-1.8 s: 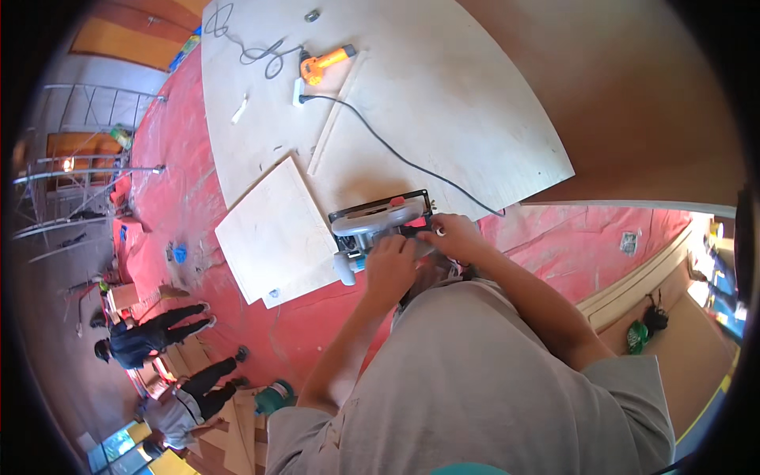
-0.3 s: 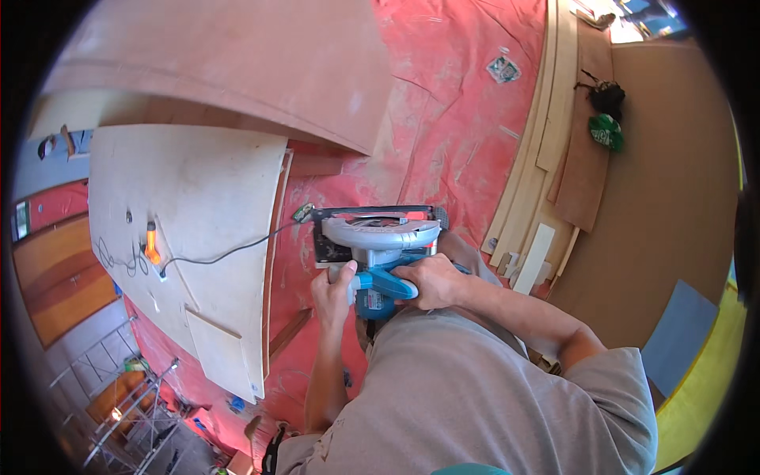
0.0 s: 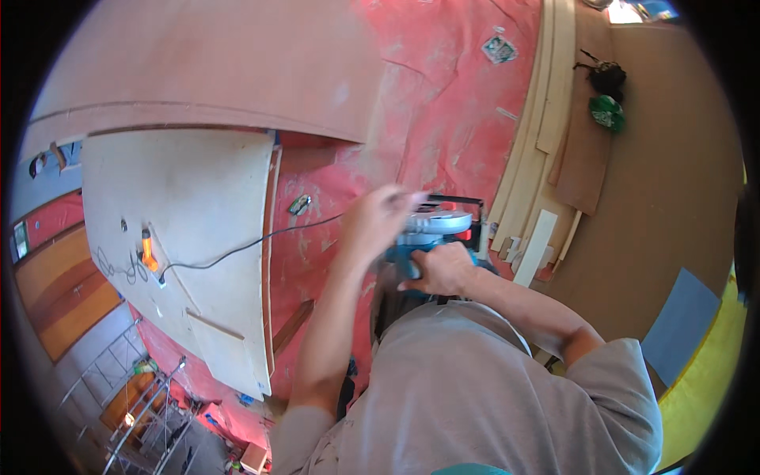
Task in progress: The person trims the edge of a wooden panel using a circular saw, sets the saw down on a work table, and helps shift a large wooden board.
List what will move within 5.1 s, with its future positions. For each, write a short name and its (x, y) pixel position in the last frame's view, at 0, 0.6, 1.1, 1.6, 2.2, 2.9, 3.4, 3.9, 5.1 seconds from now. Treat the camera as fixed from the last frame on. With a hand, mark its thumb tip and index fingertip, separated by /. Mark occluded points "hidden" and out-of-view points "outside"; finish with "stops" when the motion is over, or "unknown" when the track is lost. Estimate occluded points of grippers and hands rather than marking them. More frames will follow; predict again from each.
teal and silver circular saw: (435, 237) (405, 239) (390, 238) (410, 222) (392, 165) (376, 160) (370, 158) stops
left hand: (420, 197)/(407, 200) (366, 216)/(352, 228) (334, 218)/(361, 239) (359, 204)/(377, 225) (395, 148)/(387, 173) (389, 151)/(384, 170) (384, 147)/(381, 165) stops
right hand: (406, 287)/(424, 267) (387, 293)/(409, 274) (389, 288)/(397, 273) (412, 269)/(418, 253) (423, 198)/(409, 183) (403, 180)/(394, 174) (399, 176)/(389, 171) stops

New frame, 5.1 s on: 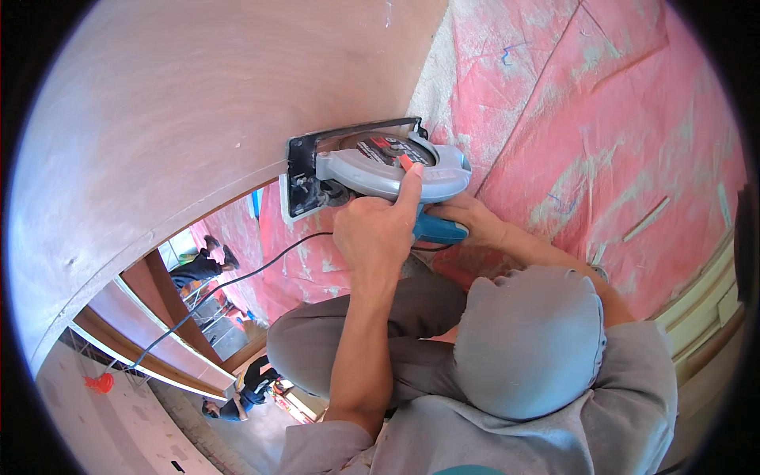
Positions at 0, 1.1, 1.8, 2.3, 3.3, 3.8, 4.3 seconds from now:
left hand: (414, 177)/(394, 217) (427, 174)/(397, 213) (425, 178)/(397, 217) (416, 183)/(396, 215) (429, 226)/(401, 218) (416, 226)/(395, 217) (415, 226)/(397, 221)
right hand: (438, 240)/(429, 220) (446, 239)/(436, 222) (442, 241)/(435, 225) (435, 236)/(438, 229) (438, 230)/(440, 221) (437, 221)/(440, 215) (435, 218)/(441, 213)

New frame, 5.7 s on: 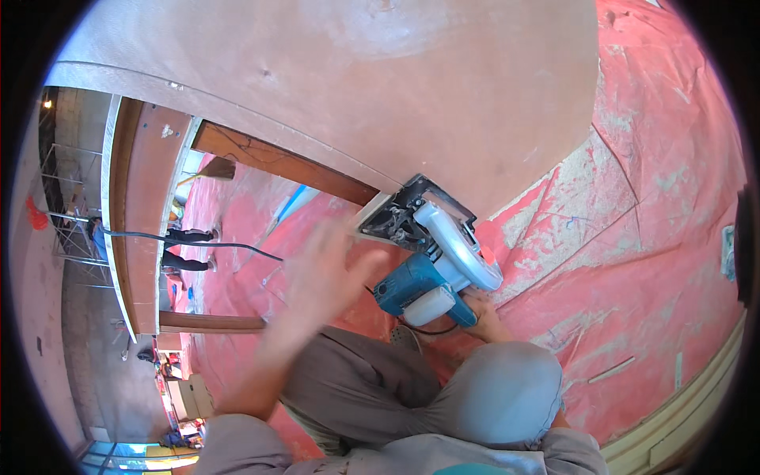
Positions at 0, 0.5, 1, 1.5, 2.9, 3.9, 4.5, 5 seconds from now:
teal and silver circular saw: (433, 255) (428, 253) (428, 254) (412, 256) (404, 245) outside hidden hidden
left hand: (385, 258)/(364, 228) (371, 238)/(362, 216) (369, 227)/(358, 206) (342, 225)/(333, 206) (289, 191)/(274, 154) unknown
right hand: (455, 312)/(459, 308) (451, 314)/(455, 311) (453, 314)/(455, 311) (441, 327)/(446, 318) (446, 351)/(450, 337) outside outside outside

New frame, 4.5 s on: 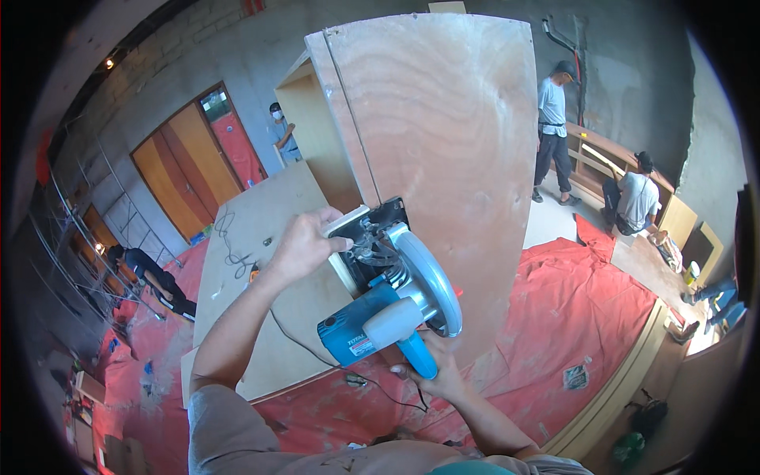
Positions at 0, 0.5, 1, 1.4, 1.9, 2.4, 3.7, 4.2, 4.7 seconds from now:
teal and silver circular saw: (392, 291) (394, 296) (398, 305) (456, 384) (529, 424) (534, 435) (255, 344) stops
left hand: (348, 245)/(343, 228) (351, 252)/(346, 233) (351, 255)/(348, 241) (418, 356)/(418, 344) (424, 403)/(420, 400) outside (251, 406)/(260, 409) (249, 365)/(253, 369) (252, 369)/(257, 370)
right hand: (397, 371)/(403, 347) (397, 372)/(403, 352) (404, 381)/(410, 359) (471, 437)/(476, 419) (531, 420)/(532, 435) (538, 431)/(540, 441) (257, 354)/(265, 348) (246, 344)/(254, 338) (248, 349)/(255, 343)

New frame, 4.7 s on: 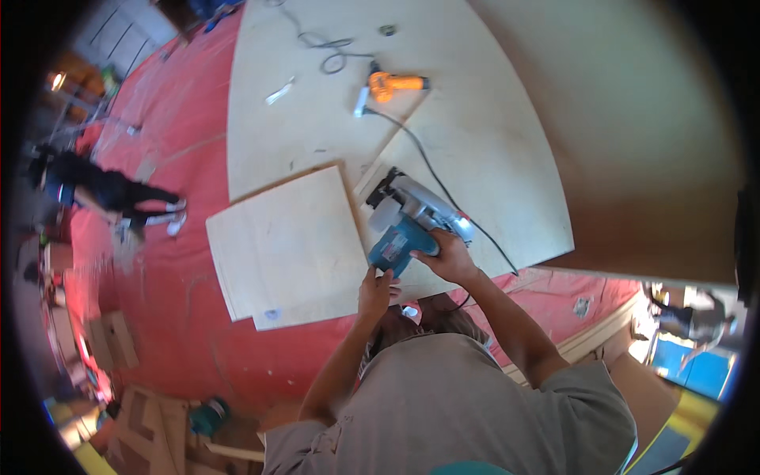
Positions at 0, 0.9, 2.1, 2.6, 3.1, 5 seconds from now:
left hand: (389, 271)/(385, 264) (350, 354)/(351, 350) (410, 372)/(408, 362) (396, 414)/(396, 402) (401, 395)/(399, 390) unknown
right hand: (415, 256)/(423, 241) (465, 320)/(470, 307) (461, 403)/(465, 400) (392, 420)/(393, 418) (422, 400)/(418, 396) unknown

